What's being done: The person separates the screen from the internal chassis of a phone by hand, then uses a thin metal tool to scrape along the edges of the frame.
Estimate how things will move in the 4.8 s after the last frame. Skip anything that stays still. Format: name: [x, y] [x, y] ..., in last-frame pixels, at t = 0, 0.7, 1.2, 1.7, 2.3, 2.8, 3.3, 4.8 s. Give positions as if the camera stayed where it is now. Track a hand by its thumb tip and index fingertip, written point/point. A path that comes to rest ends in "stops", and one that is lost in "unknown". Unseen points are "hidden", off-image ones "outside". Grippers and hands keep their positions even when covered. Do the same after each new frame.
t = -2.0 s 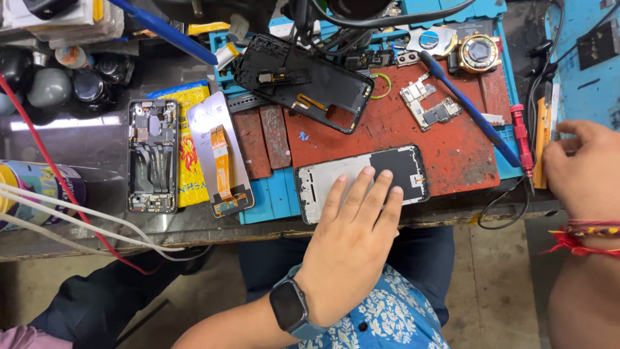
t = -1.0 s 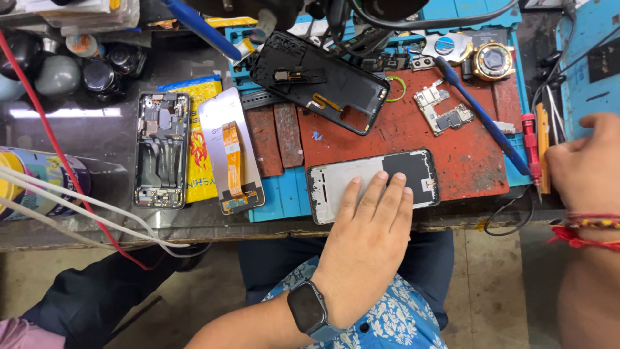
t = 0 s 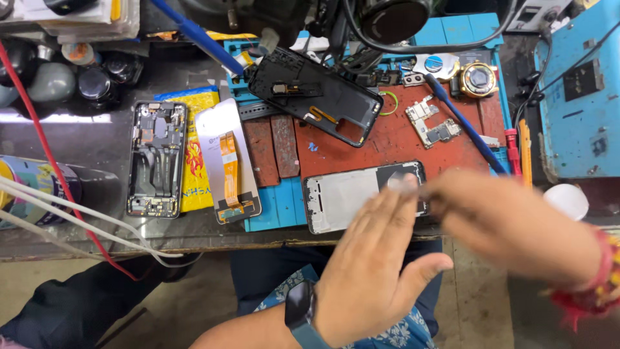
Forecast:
thin metal scraping tool: hidden hidden hidden hidden hidden [554, 293] [493, 237] [474, 234]
left hand: [437, 256]/[409, 185] outside [421, 346]/[423, 339] [417, 334]/[423, 328] [420, 321]/[446, 292] [466, 313]/[452, 226] [419, 246]/[413, 191] [405, 237]/[409, 191]
right hand: [446, 216]/[430, 193] [533, 14]/[547, 20] [528, 21]/[538, 19] [532, 20]/[543, 5] [433, 306]/[424, 285] [464, 282]/[472, 275] [451, 200]/[466, 207] [434, 193]/[447, 201]

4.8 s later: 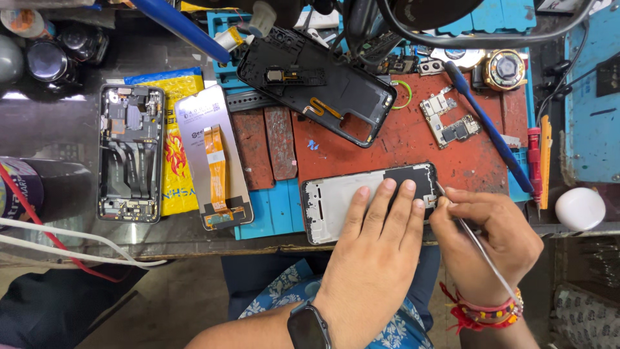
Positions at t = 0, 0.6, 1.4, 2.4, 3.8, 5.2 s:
thin metal scraping tool: [481, 250] [474, 238] [499, 220] [494, 194] [485, 187] [433, 183]
right hand: [440, 200]/[454, 211] [437, 193]/[453, 199] [451, 187]/[468, 192] [439, 183]/[451, 179] [433, 180]/[438, 173] [386, 186]/[389, 175]

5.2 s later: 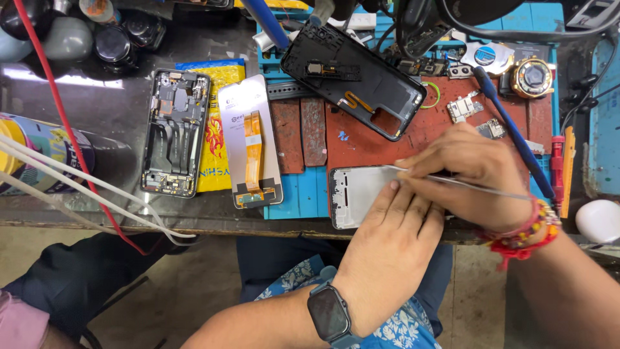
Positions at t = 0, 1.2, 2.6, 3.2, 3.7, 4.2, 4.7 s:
phone midframe with silver and black plate: [387, 196] [379, 196] [365, 200] [358, 204] [353, 206] [356, 203] [360, 207]
thin metal scraping tool: [459, 183] [440, 183] [394, 184] [371, 191] [358, 197] [367, 193] [352, 190]
left hand: [427, 242]/[435, 203] [430, 243]/[434, 209] [427, 243]/[435, 214] [425, 247]/[433, 219] [428, 252]/[430, 230] stops
right hand: [411, 184]/[416, 173] [392, 182]/[394, 175] [360, 186]/[352, 179] [345, 179]/[336, 163] [337, 175]/[338, 166] [344, 166]/[345, 161] [343, 179]/[345, 170]

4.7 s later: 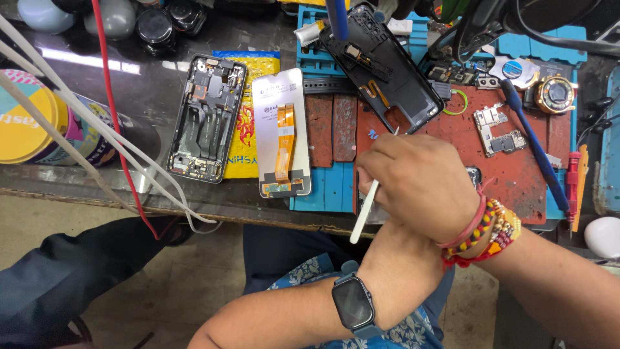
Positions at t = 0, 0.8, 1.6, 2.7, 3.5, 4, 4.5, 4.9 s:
phone midframe with silver and black plate: [373, 209] [384, 196] [413, 199] [413, 200] [408, 196] stops
thin metal scraping tool: [373, 189] [421, 204] [531, 228] [496, 196] [460, 187] [438, 185] [451, 182] [448, 183]
left hand: [433, 257]/[439, 236] [442, 249]/[455, 216] [439, 249]/[456, 203] [440, 249]/[456, 207] [441, 254]/[447, 209] stops
right hand: [366, 177]/[368, 169] [400, 185]/[408, 172] [490, 200]/[505, 207] [468, 175]/[479, 170] [438, 173]/[443, 160] [426, 175]/[428, 167] [430, 176]/[436, 168] [426, 174]/[433, 163]

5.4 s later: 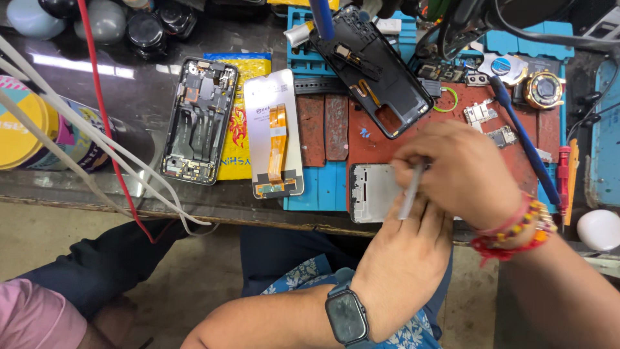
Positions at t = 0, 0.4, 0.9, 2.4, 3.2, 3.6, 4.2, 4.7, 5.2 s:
phone midframe with silver and black plate: [389, 192] [391, 191] [387, 191] [405, 200] stops
thin metal scraping tool: [415, 180] [420, 180] [416, 184] [527, 282] [500, 278] [509, 283] [511, 276] [544, 287] [490, 259]
left hand: [436, 249]/[440, 212] [435, 250]/[441, 209] [432, 250]/[435, 211] [442, 248]/[460, 211] [440, 249]/[457, 209] [440, 250]/[457, 209] [441, 248]/[459, 207] [437, 248]/[455, 208] [435, 245]/[449, 203]
right hand: [397, 169]/[402, 160] [410, 172]/[411, 165] [391, 180]/[389, 158] [482, 238]/[493, 243] [469, 229]/[482, 240] [474, 230]/[485, 240] [475, 228]/[485, 237] [528, 241]/[519, 236] [477, 217]/[481, 223]

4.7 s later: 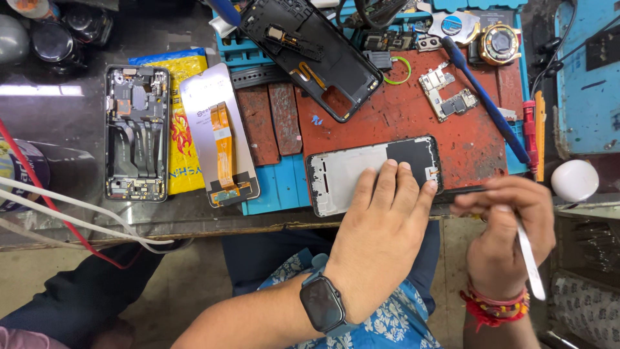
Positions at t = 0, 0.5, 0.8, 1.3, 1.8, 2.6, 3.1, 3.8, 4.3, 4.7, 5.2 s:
phone midframe with silver and black plate: [375, 176] [377, 177] [378, 175] [410, 171] [417, 185] [344, 196] [368, 191] [355, 203] stops
thin metal scraping tool: [524, 244] [472, 223] [511, 235] [504, 256] [522, 261] [411, 317] [452, 271] [449, 273] [497, 234] [475, 226] [460, 213]
left hand: [413, 221]/[427, 177] [410, 219]/[419, 172] [409, 206]/[422, 161] [398, 189]/[392, 132] [411, 192]/[404, 174] [340, 201]/[319, 204] [352, 201]/[344, 191] [317, 215]/[336, 199] [316, 227]/[336, 204] [322, 226]/[338, 200] [322, 226]/[335, 202]
right hand: [504, 199]/[495, 195] [454, 182]/[459, 187] [499, 192]/[491, 202] [487, 212]/[458, 221] [525, 225]/[480, 221] [362, 300]/[392, 254] [411, 232]/[418, 212] [399, 261]/[406, 232] [441, 215]/[456, 213] [423, 213]/[437, 214] [410, 204]/[418, 203]

